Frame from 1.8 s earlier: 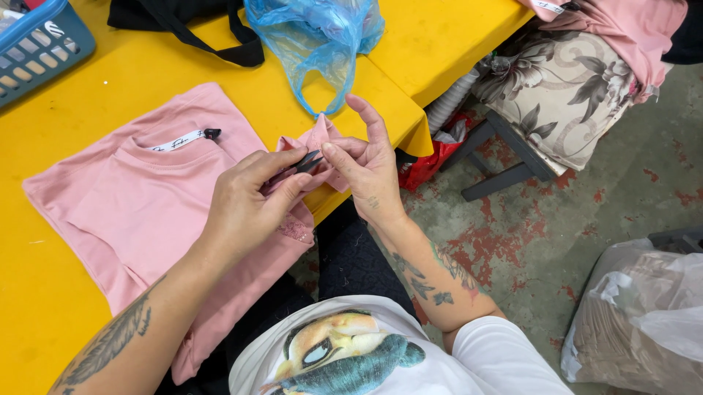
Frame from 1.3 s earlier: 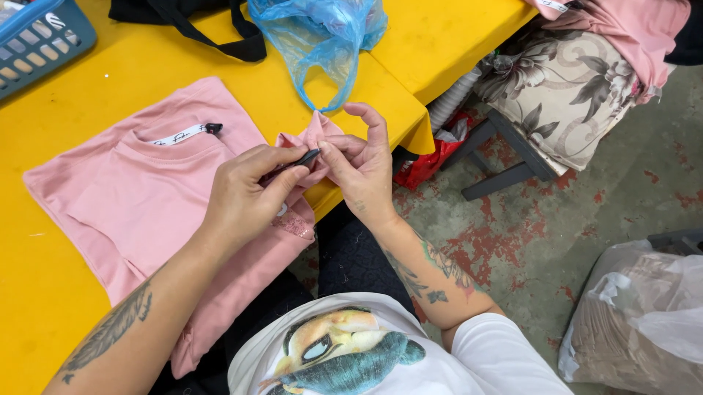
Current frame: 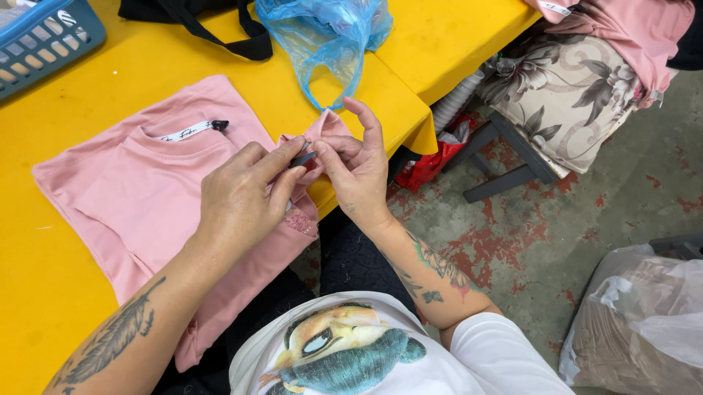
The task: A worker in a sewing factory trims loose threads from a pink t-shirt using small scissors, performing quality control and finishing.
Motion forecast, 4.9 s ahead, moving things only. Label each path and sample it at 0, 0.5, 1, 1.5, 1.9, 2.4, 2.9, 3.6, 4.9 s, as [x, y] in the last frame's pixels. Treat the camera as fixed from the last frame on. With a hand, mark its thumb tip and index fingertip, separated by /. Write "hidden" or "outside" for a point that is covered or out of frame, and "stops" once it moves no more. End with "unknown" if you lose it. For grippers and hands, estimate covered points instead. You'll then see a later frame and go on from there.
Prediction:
small pink thread snips with black blades: [290, 166] [290, 163] [289, 169] [289, 168] [289, 169] [280, 166] [286, 171] [284, 169] [65, 112]
left hand: [298, 170]/[302, 146] [304, 171]/[309, 145] [291, 173]/[297, 151] [295, 173]/[302, 149] [294, 175]/[303, 153] [295, 168]/[305, 151] [292, 178]/[299, 158] [294, 177]/[299, 151] [125, 110]/[109, 97]
right hand: [317, 143]/[350, 96] [317, 146]/[344, 106] [316, 148]/[351, 102] [315, 148]/[352, 103] [316, 149]/[345, 107] [315, 150]/[341, 117] [315, 148]/[347, 108] [320, 146]/[350, 106] [142, 98]/[149, 59]

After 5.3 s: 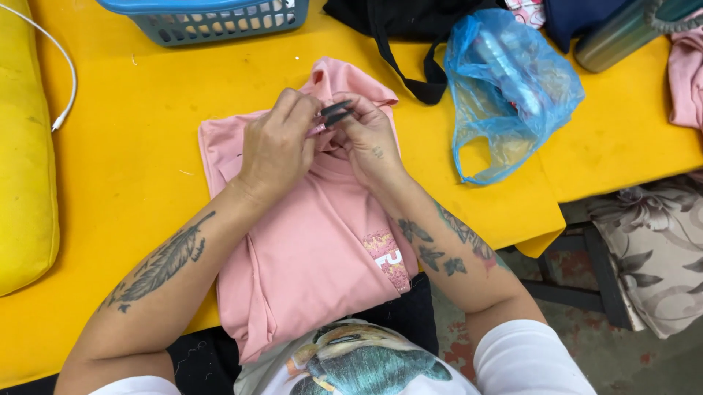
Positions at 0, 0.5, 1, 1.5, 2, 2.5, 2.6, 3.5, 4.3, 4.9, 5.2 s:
small pink thread snips with black blades: [321, 120] [307, 143] [291, 167] [274, 194] [274, 194] [274, 194] [274, 194] [274, 194] [270, 189] [282, 141] [281, 138]
left hand: [314, 124]/[319, 109] [304, 182]/[303, 144] [301, 126]/[300, 126] [296, 129]/[300, 126] [245, 101]/[248, 101] [263, 108]/[264, 107] [248, 101]/[251, 97] [284, 118]/[283, 116] [271, 196]/[279, 169] [282, 142]/[295, 116] [279, 141]/[294, 114]
right hand: [329, 110]/[333, 101] [321, 113]/[326, 109] [310, 124]/[318, 118] [311, 127]/[318, 120] [310, 130]/[319, 131] [306, 131]/[314, 125] [306, 131]/[315, 124] [312, 128]/[324, 92] [314, 133]/[331, 84] [316, 126]/[331, 78] [317, 127]/[330, 78]

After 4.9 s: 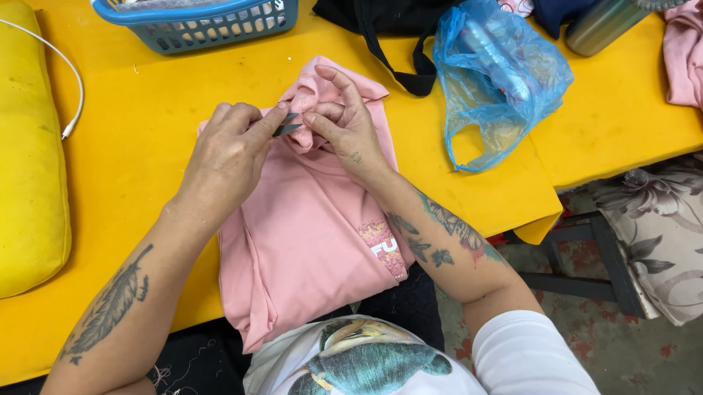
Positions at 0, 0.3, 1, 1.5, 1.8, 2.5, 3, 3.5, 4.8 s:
small pink thread snips with black blades: [270, 128] [269, 126] [272, 129] [276, 131] [268, 126] [280, 151] [277, 137] [260, 128] [258, 127]
left hand: [274, 134]/[285, 107] [271, 133]/[284, 105] [274, 132]/[288, 108] [278, 143]/[290, 116] [280, 133]/[286, 114] [287, 157]/[298, 144] [282, 127]/[297, 114] [279, 115]/[284, 109] [278, 116]/[277, 111]
right hand: [306, 116]/[318, 70] [306, 117]/[317, 70] [304, 117]/[307, 90] [304, 119]/[317, 96] [302, 120]/[315, 88] [305, 119]/[317, 80] [304, 117]/[326, 70] [307, 115]/[328, 75] [307, 116]/[330, 84]

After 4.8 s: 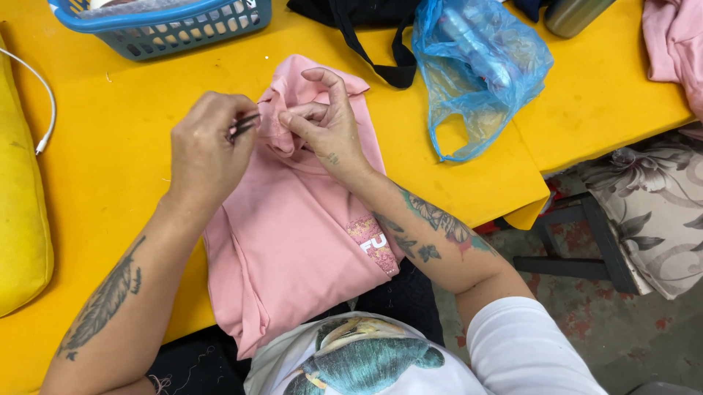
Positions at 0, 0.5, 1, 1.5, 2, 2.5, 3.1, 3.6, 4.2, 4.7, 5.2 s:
small pink thread snips with black blades: [232, 132] [269, 153] [257, 139] [238, 143] [235, 144] [221, 139] [234, 148] [217, 136] [217, 136] [217, 136] hidden
left hand: [253, 119]/[251, 114] [282, 152]/[282, 145] [266, 128]/[268, 118] [273, 128]/[267, 124] [268, 126]/[267, 116] [255, 120]/[253, 112] [268, 130]/[265, 119] [182, 114]/[151, 65] [239, 125]/[231, 111] [269, 109]/[270, 119] [258, 117]/[263, 109]
right hand: [283, 116]/[305, 82] [285, 115]/[307, 84] [284, 116]/[306, 80] [275, 128]/[286, 91] [268, 130]/[271, 123] [288, 108]/[287, 108] [274, 128]/[272, 125] [289, 123]/[286, 125] [275, 128]/[275, 132] [281, 123]/[282, 123] [277, 126]/[277, 112]

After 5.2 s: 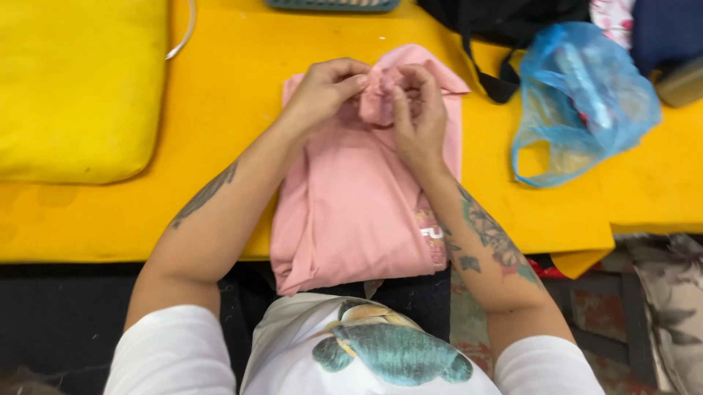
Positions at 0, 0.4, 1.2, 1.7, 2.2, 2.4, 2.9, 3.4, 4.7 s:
small pink thread snips with black blades: hidden hidden [328, 76] [332, 63] [338, 62] [336, 51] [352, 111] [353, 107] [358, 107]
left hand: [370, 80]/[376, 75] [375, 86]/[373, 73] [345, 77]/[350, 67] [342, 64]/[343, 59] [370, 75]/[363, 72] [365, 71]/[362, 36] [368, 116]/[375, 94] [370, 112]/[379, 89] [371, 114]/[385, 88]
right hand: [395, 90]/[399, 78] [391, 90]/[386, 93] [386, 95]/[393, 82] [398, 100]/[387, 88] [392, 93]/[381, 99] [391, 96]/[377, 98] [392, 90]/[382, 88] stops

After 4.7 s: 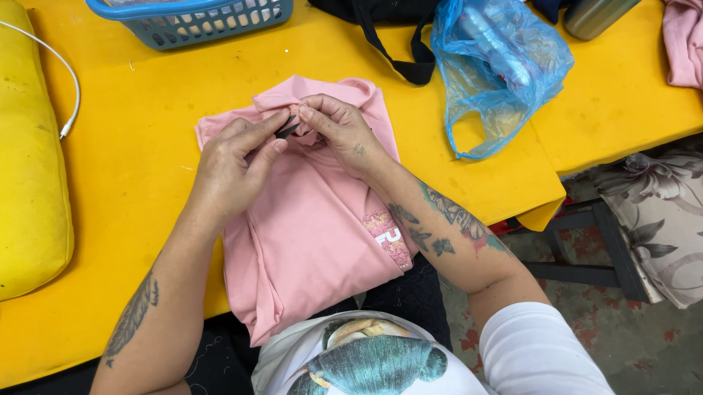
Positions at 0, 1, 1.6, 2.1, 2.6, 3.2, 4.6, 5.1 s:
pink t-shirt: [310, 208] [310, 208] [308, 209] [310, 209] [311, 208] [312, 210] [322, 206] [306, 181]
small pink thread snips with black blades: [274, 134] [273, 134] [273, 133] [275, 134] [274, 133] [278, 134] hidden [252, 156]
left hand: [283, 141]/[287, 112] [285, 139]/[287, 111] [282, 131]/[289, 113] [286, 139]/[287, 116] [285, 137]/[288, 114] [292, 136]/[294, 112] [237, 232]/[268, 152] [436, 198]/[436, 196]
right hand: [299, 107]/[291, 107] [299, 107]/[293, 109] [299, 107]/[293, 110] [305, 104]/[297, 109] [306, 106]/[300, 110] [308, 106]/[302, 111] [409, 221]/[403, 227] [399, 160]/[395, 167]

